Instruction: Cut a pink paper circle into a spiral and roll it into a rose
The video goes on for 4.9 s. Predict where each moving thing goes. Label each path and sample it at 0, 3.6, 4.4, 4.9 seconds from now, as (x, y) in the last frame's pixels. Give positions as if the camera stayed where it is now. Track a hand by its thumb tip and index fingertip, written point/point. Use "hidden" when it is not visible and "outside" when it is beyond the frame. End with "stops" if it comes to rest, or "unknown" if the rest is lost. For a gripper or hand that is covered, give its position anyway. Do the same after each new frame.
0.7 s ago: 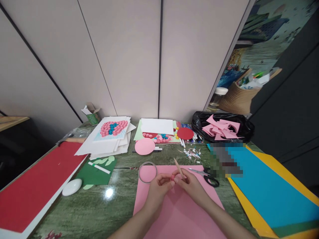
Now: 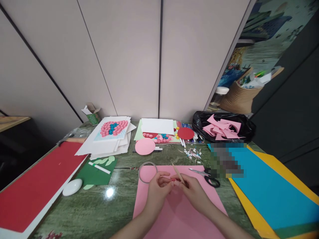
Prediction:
thin wooden stick: (178, 174) (210, 158) stops
pink paper circle: (145, 146) (145, 146) (145, 146) (144, 133)
left hand: (176, 181)/(169, 175) outside (139, 143)/(137, 140) (142, 135)/(139, 139)
right hand: (175, 181)/(170, 179) (213, 166)/(211, 165) (209, 174)/(213, 177) (208, 171)/(210, 173)

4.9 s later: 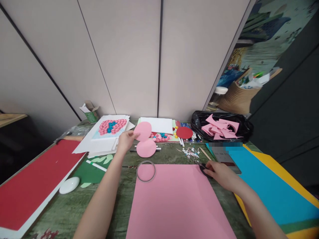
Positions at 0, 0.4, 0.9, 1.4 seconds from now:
black-handled scissors: (204, 169) (187, 165) (190, 168) (189, 168)
pink paper circle: (143, 131) (168, 142) (165, 144) (166, 145)
left hand: (141, 134)/(138, 137) (162, 144)/(163, 139) (158, 145)/(162, 139) (159, 146)/(163, 139)
right hand: (205, 169)/(208, 172) (186, 167)/(187, 168) (189, 169)/(192, 175) (189, 168)/(191, 176)

